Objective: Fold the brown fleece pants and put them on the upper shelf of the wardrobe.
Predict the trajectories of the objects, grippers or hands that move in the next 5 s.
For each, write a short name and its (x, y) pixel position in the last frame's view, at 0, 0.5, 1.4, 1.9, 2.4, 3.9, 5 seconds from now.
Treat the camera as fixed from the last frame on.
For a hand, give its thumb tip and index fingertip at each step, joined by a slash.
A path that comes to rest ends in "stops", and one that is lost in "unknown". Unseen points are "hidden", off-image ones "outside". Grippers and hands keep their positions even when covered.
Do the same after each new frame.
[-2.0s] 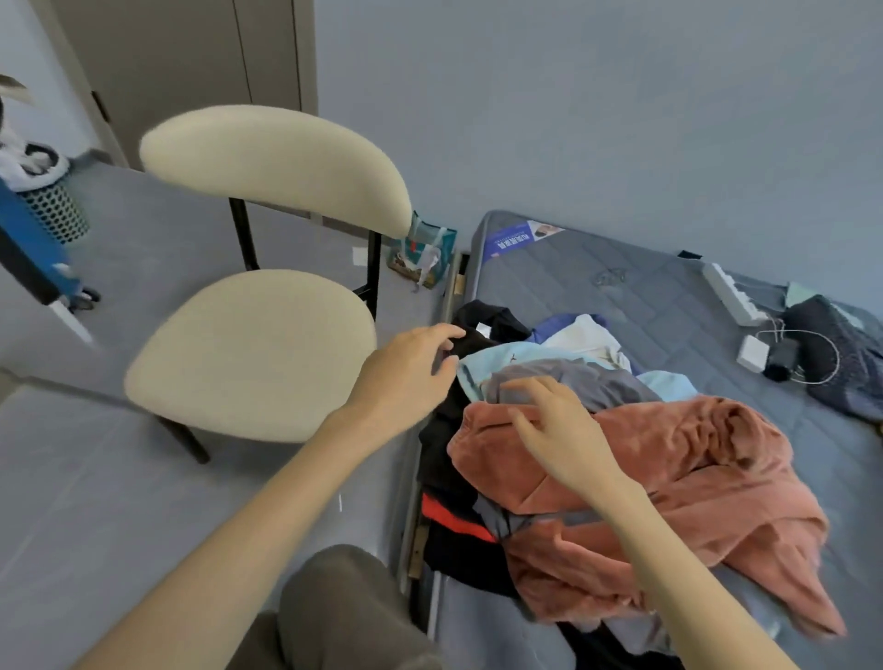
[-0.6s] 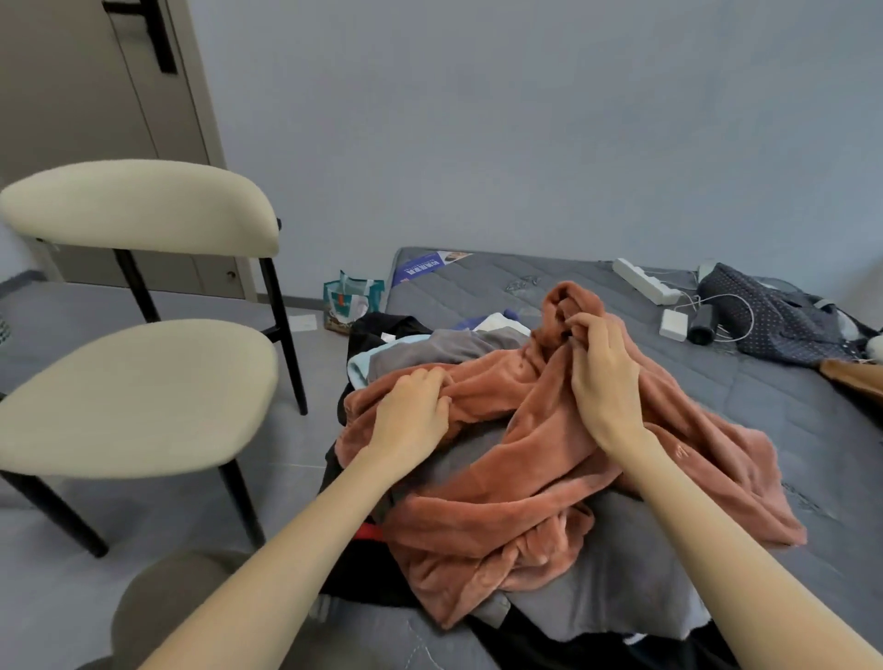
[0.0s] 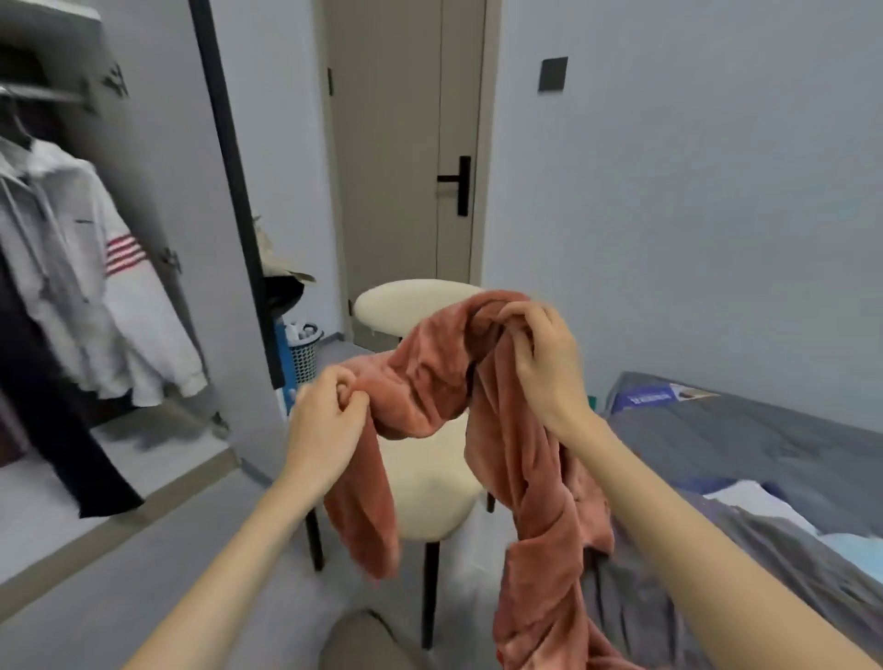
brown fleece pants: (497, 428) (374, 622) outside outside (342, 608) outside outside
left hand: (356, 392)/(358, 396) (340, 479)/(333, 472) (354, 592)/(305, 577) (333, 566)/(335, 573) (295, 440)/(304, 426) outside outside
right hand: (522, 330)/(499, 315) (453, 490)/(432, 489) (401, 649)/(418, 621) (384, 654)/(392, 638) (380, 484)/(380, 444) outside outside

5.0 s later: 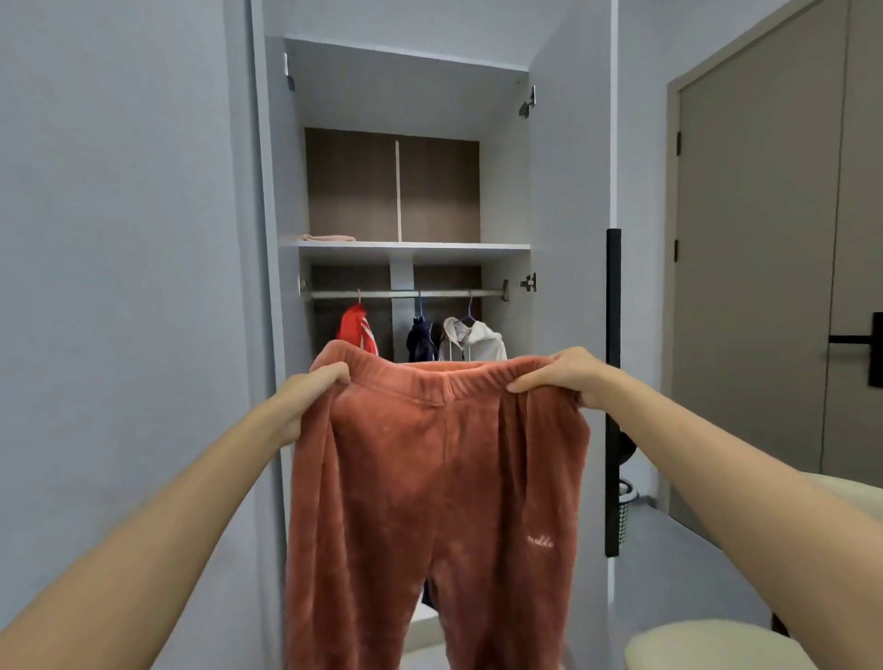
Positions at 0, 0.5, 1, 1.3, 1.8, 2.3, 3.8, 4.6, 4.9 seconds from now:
brown fleece pants: (441, 497) (448, 551) (492, 555) (481, 554) (475, 567) (488, 578) (453, 585) outside hidden
left hand: (352, 384)/(350, 393) (386, 396)/(366, 408) (443, 381)/(440, 390) (471, 388)/(475, 384) (472, 417)/(467, 419) (428, 433)/(468, 423) (481, 408)/(464, 402) unknown
right hand: (507, 397)/(527, 387) (516, 414)/(536, 417) (477, 394)/(487, 397) (482, 390)/(486, 392) (483, 383)/(478, 400) (474, 414)/(476, 408) (547, 421)/(513, 394) outside outside

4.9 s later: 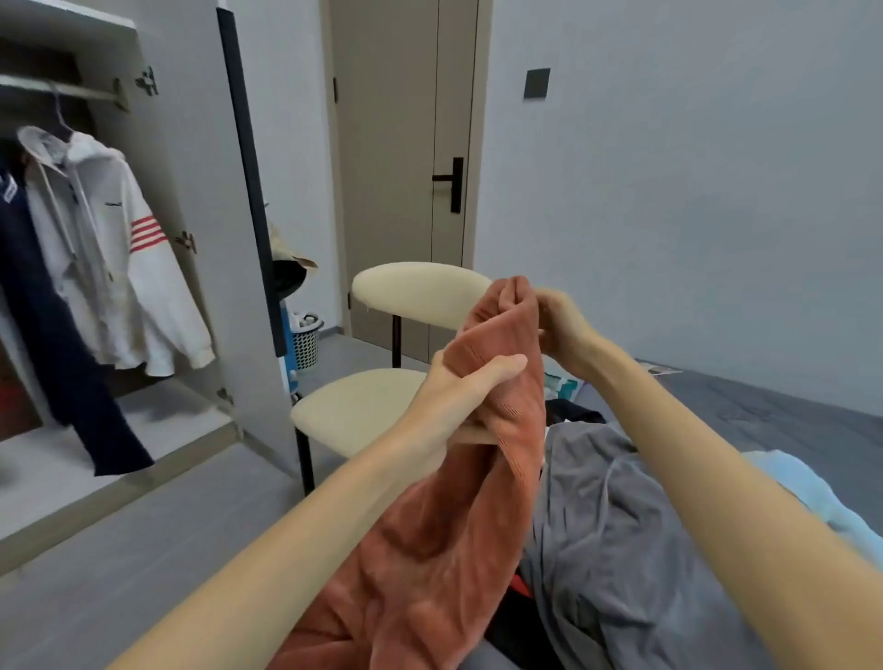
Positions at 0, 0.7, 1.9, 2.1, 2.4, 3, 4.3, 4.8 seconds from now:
brown fleece pants: (448, 525) (353, 643) (364, 638) (380, 606) (418, 582) (323, 604) (278, 599) (292, 569)
left hand: (526, 360)/(501, 342) (350, 584)/(346, 599) (343, 577)/(369, 543) (338, 566)/(371, 531) (401, 580)/(427, 515) (241, 513)/(275, 513) (245, 557)/(251, 522) (247, 544)/(264, 510)
right hand: (513, 302)/(494, 311) (373, 530)/(400, 546) (448, 554)/(447, 554) (461, 501)/(479, 486) (506, 473)/(509, 453) (316, 472)/(334, 456) (293, 538)/(350, 489) (308, 510)/(338, 451)

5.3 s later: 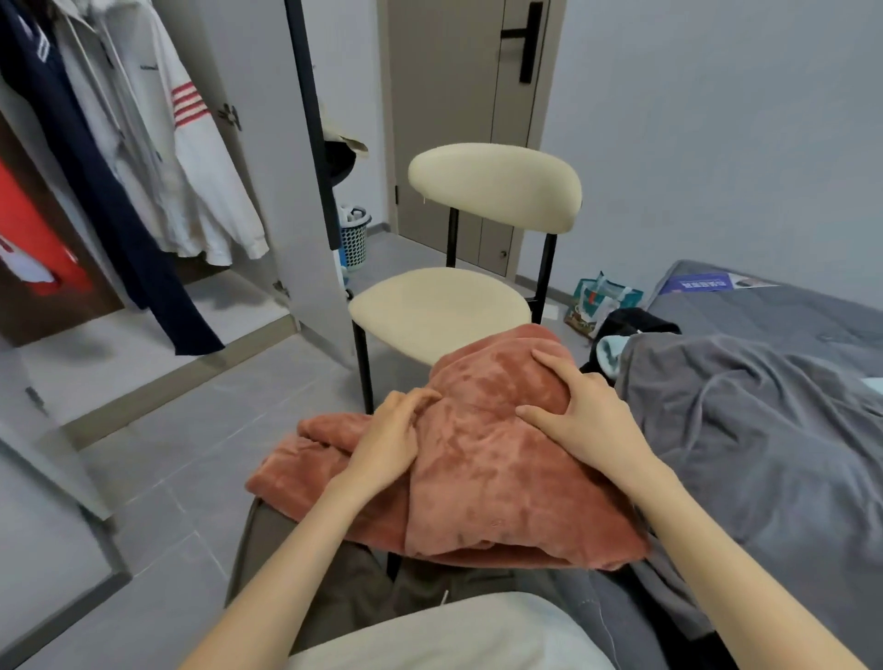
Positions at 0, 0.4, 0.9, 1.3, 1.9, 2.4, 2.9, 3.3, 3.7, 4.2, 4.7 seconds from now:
brown fleece pants: (476, 463) (444, 482) (419, 493) (411, 465) (410, 479) (403, 481) (427, 488) (428, 492) (448, 478) (432, 438) (344, 457)
left hand: (414, 421)/(442, 394) (365, 470)/(397, 404) (322, 432)/(363, 382) (302, 426)/(337, 406) (254, 489)/(281, 430) (315, 450)/(344, 419) (455, 440)/(451, 406) (446, 441)/(452, 397) (426, 465)/(422, 402) (373, 434)/(388, 444) (297, 442)/(301, 437)
right hand: (513, 407)/(533, 345) (480, 426)/(477, 389) (481, 438)/(457, 406) (446, 393)/(428, 354) (456, 416)/(441, 407) (473, 424)/(461, 400) (520, 442)/(532, 436) (503, 437)/(512, 454) (531, 443)/(525, 454) (461, 352)/(484, 340) (341, 371)/(333, 354)

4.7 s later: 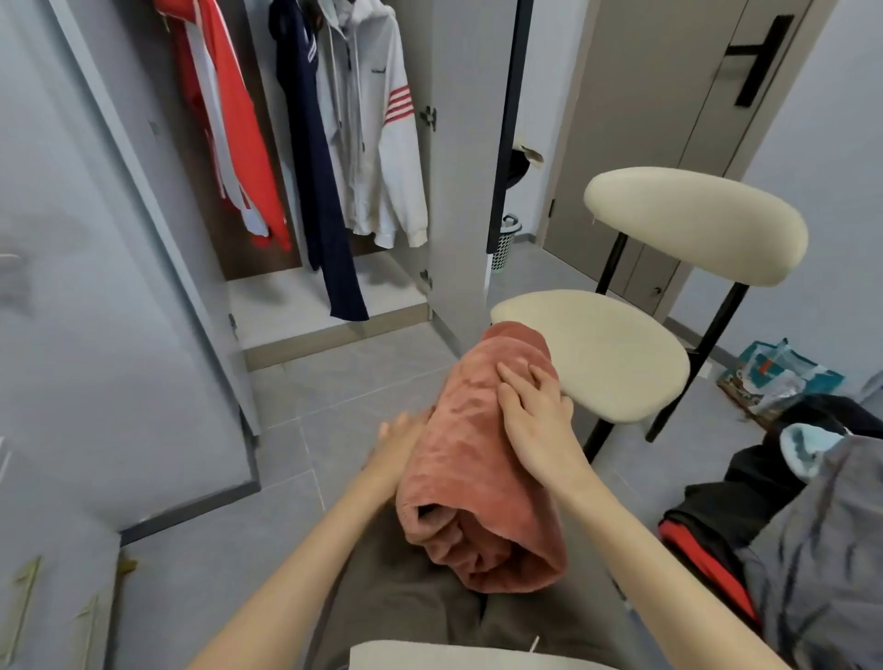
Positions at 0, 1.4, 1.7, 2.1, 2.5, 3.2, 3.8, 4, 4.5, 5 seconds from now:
brown fleece pants: (479, 463) (418, 454) (417, 450) (413, 441) (421, 442) (403, 351) (330, 76) outside outside outside
left hand: (435, 432)/(437, 428) (415, 390)/(404, 351) (406, 400)/(398, 355) (407, 375)/(373, 379) (408, 378)/(368, 357) (377, 301)/(371, 298) (286, 3)/(290, 29) outside outside outside
right hand: (505, 381)/(496, 361) (466, 385)/(488, 364) (467, 391)/(487, 368) (452, 388)/(475, 353) (471, 388)/(496, 374) (435, 306)/(457, 293) (358, 1)/(382, 6) outside outside outside

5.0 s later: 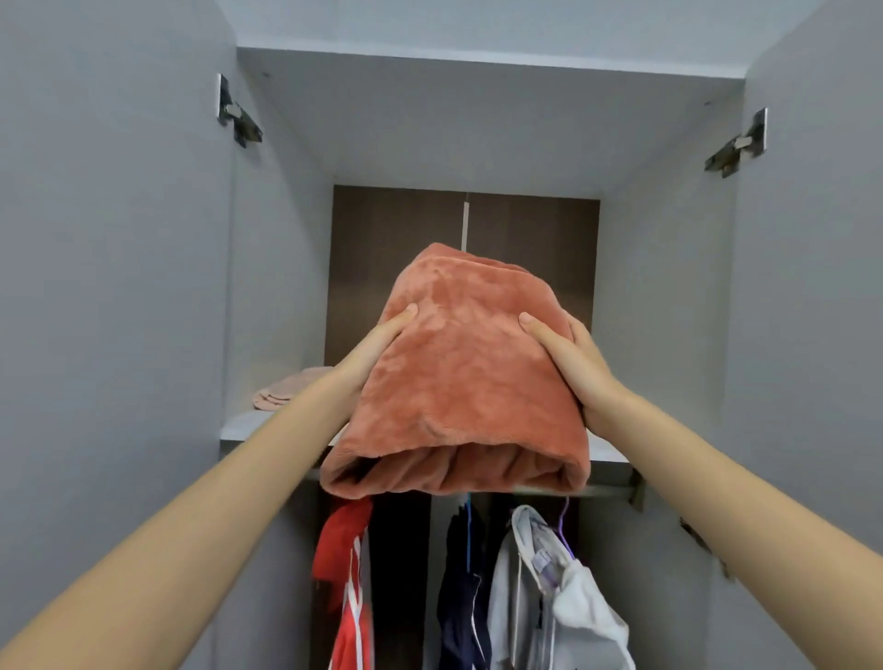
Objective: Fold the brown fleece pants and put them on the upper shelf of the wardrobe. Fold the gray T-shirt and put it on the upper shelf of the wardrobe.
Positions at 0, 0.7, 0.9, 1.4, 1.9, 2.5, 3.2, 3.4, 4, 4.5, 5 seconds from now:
brown fleece pants: (462, 376) (419, 361) (419, 382) (423, 397) (414, 380) (414, 380) (414, 380) (414, 380) hidden hidden hidden
left hand: (420, 302)/(433, 312) (396, 316)/(402, 331) (394, 340)/(378, 324) (406, 348)/(411, 351) (403, 335)/(410, 315) (441, 426)/(446, 394) outside outside unknown
right hand: (519, 312)/(532, 304) (450, 323)/(466, 326) (447, 349)/(468, 340) (435, 351)/(432, 358) (447, 335)/(447, 322) (502, 422)/(493, 403) outside unknown

